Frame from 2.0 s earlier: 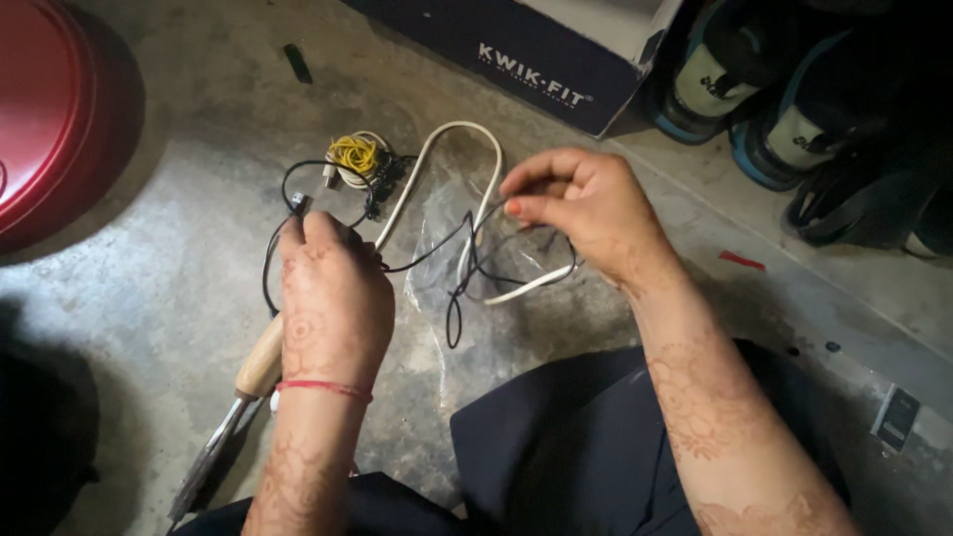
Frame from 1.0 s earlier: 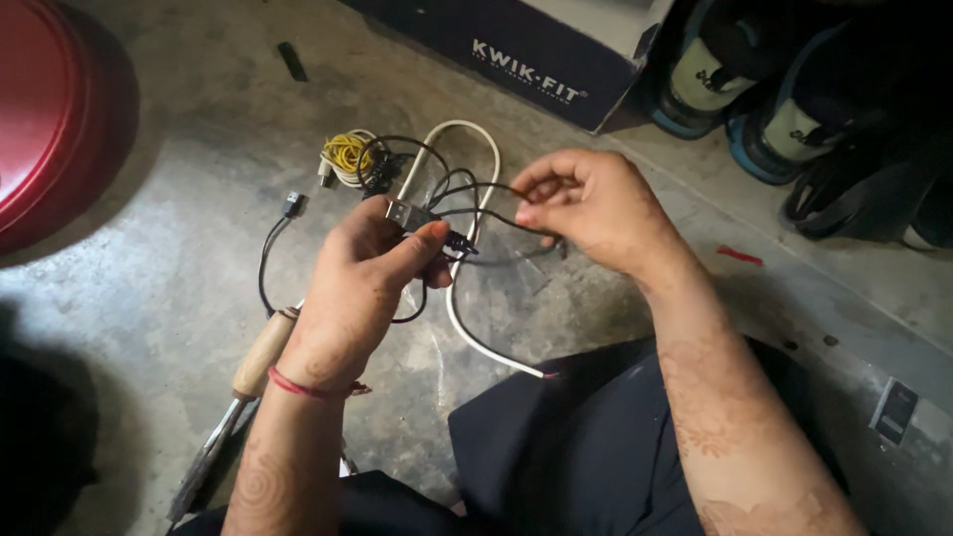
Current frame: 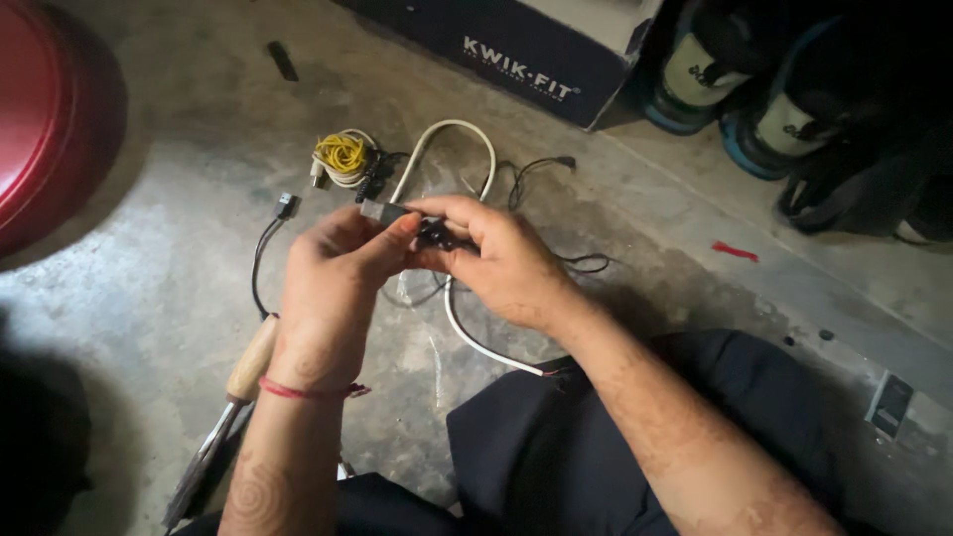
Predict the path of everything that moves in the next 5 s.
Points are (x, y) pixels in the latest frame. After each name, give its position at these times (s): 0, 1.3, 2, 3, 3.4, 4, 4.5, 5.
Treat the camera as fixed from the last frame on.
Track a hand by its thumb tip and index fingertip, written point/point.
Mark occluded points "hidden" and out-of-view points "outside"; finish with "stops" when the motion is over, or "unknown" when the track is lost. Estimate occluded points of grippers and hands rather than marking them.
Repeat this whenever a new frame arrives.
black USB cable: (438, 235) (499, 234) (473, 220) (508, 238) (456, 207) (430, 212) (436, 218) (449, 239)
left hand: (410, 219)/(406, 233) (481, 258)/(477, 234) (464, 236)/(447, 219) (492, 262)/(485, 247) (439, 223)/(427, 208) (420, 216)/(410, 218) (422, 223)/(418, 222) (431, 233)/(419, 242)
right hand: (418, 245)/(402, 203) (497, 205)/(485, 199) (497, 210)/(469, 199) (475, 198)/(460, 197) (465, 242)/(447, 239) (440, 250)/(436, 235) (437, 247)/(438, 231) (443, 242)/(448, 228)

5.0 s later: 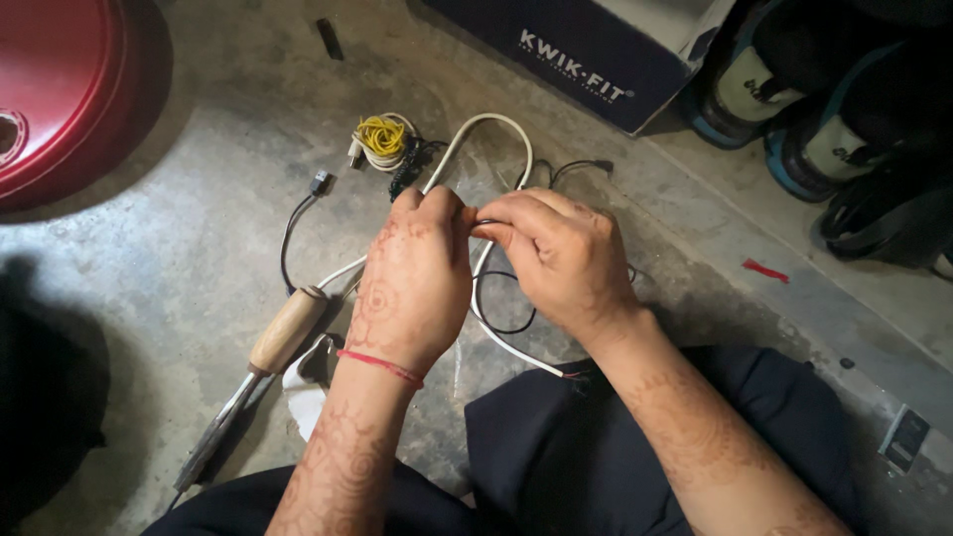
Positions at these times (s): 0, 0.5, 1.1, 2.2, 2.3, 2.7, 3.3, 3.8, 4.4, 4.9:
black USB cable: (488, 223) (521, 237) (517, 223) (483, 199) (483, 197) (483, 196) (480, 194) (484, 203) (559, 245) (466, 179)
left hand: (470, 216)/(456, 224) (504, 227)/(486, 232) (500, 221)/(489, 218) (470, 186)/(461, 185) (469, 184)/(463, 183) (474, 185)/(468, 163) (453, 206)/(452, 187) (461, 206)/(458, 196) (544, 257)/(546, 247) (447, 187)/(435, 173)
right hand: (483, 226)/(489, 212) (517, 209)/(511, 206) (528, 205)/(512, 200) (484, 227)/(462, 231) (477, 226)/(461, 237) (477, 227)/(474, 213) (483, 223)/(484, 210) (494, 232)/(483, 230) (494, 223)/(484, 201) (477, 245)/(468, 243)

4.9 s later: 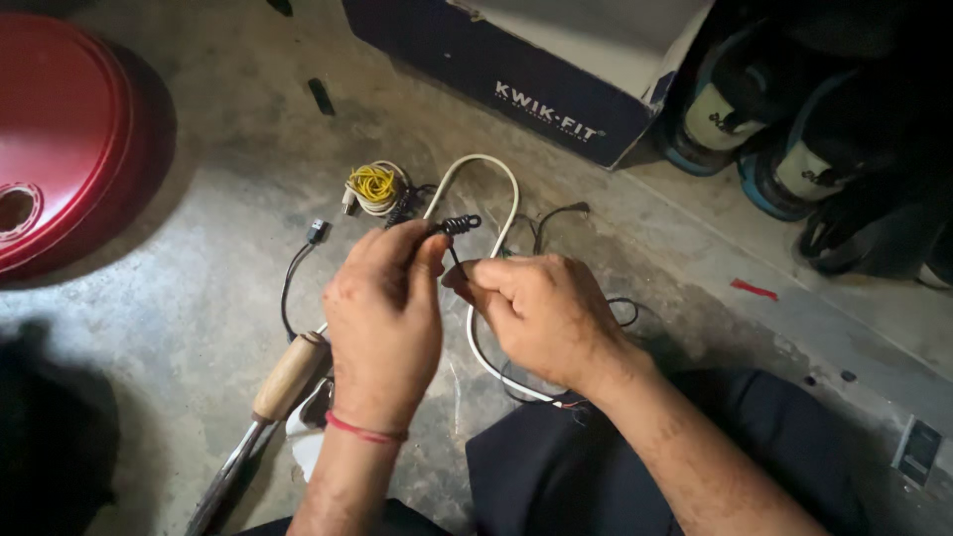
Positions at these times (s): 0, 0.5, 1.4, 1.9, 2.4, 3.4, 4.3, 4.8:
black USB cable: (456, 228) (460, 237) (529, 270) (511, 245) (488, 230) (476, 254) (532, 269) (528, 269)
left hand: (438, 237)/(426, 224) (443, 249)/(439, 232) (496, 293)/(510, 252) (488, 271)/(484, 242) (470, 246)/(461, 226) (462, 273)/(471, 261) (508, 288)/(505, 253) (501, 293)/(502, 256)
right hand: (470, 288)/(461, 286) (481, 287)/(472, 272) (522, 241)/(513, 244) (519, 246)/(503, 231) (498, 252)/(494, 254) (496, 259)/(486, 247) (524, 235)/(513, 244) (523, 239)/(514, 239)

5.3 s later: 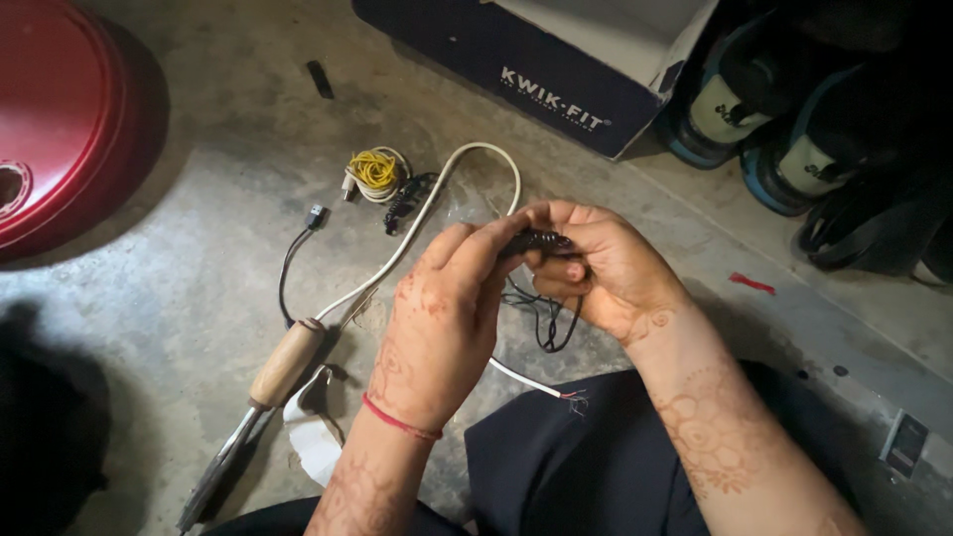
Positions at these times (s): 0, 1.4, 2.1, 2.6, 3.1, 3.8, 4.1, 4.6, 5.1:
black USB cable: (545, 243) (484, 222) (489, 215) (484, 225) (488, 218) (528, 244) (555, 260) (603, 294) (453, 223)
left hand: (509, 267)/(524, 214) (462, 240)/(459, 212) (458, 245)/(461, 229) (459, 246)/(461, 230) (463, 243)/(454, 200) (517, 261)/(503, 257) (559, 286)/(531, 293) (601, 336)/(580, 334) (448, 246)/(454, 283)
right hand: (549, 231)/(528, 220) (481, 261)/(481, 247) (495, 263)/(487, 243) (490, 260)/(487, 240) (485, 248)/(490, 233) (535, 234)/(496, 197) (507, 256)/(486, 205) (518, 246)/(500, 233) (490, 262)/(457, 220)

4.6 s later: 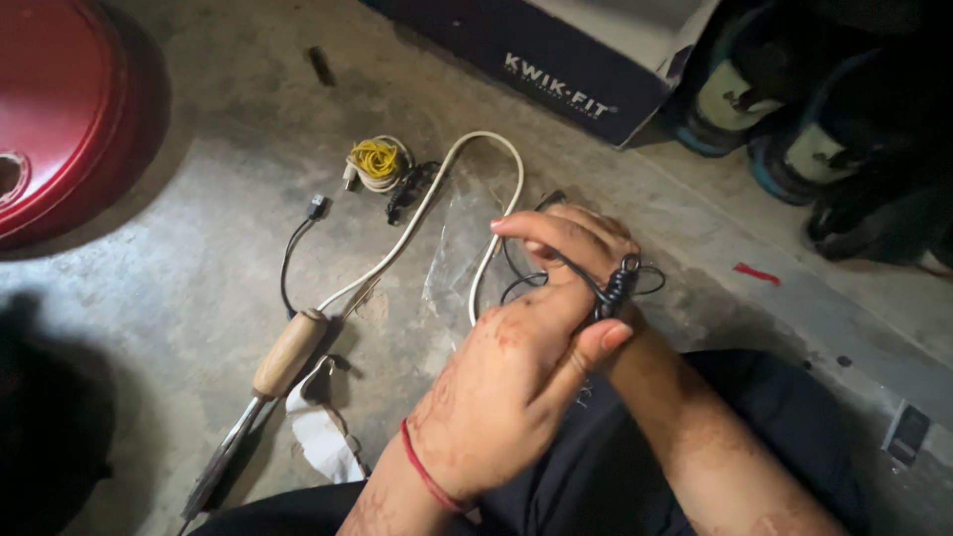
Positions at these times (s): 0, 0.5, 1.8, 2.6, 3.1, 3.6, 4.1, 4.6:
black USB cable: (615, 289) (459, 216) (499, 200) (520, 218) (545, 234) (557, 305) (568, 305) (580, 302)
left hand: (613, 333)/(591, 331) (454, 241)/(460, 278) (498, 244)/(483, 180) (496, 230)/(506, 234) (514, 252)/(518, 239) (527, 306)/(530, 293) (539, 315)/(541, 296) (555, 329)/(554, 304)
right hand: (526, 239)/(507, 226) (497, 255)/(463, 213) (495, 217)/(495, 232) (509, 236)/(491, 206) (532, 254)/(500, 208) (533, 292)/(511, 218) (529, 286)/(517, 250) (537, 247)/(532, 252)

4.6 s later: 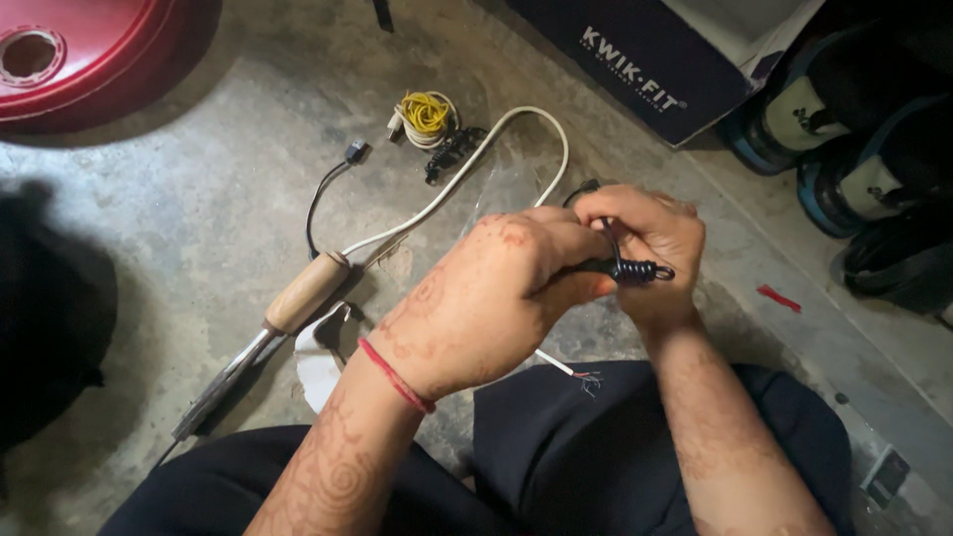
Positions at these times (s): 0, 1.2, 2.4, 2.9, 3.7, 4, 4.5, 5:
black USB cable: (628, 271) (560, 180) (534, 208) (550, 212) (546, 180) (550, 179) (565, 176) (566, 184)
left hand: (603, 291)/(605, 266) (541, 189)/(531, 174) (517, 212)/(521, 203) (540, 195)/(525, 153) (577, 198)/(540, 189) (574, 197)/(548, 182) (566, 199)/(570, 178) (566, 207)/(574, 179)
right hand: (592, 208)/(582, 215) (555, 222)/(562, 230) (566, 210)/(546, 185) (563, 196)/(555, 183) (572, 197)/(564, 171) (574, 197)/(565, 172) (594, 184)/(588, 171) (592, 189)/(586, 157)

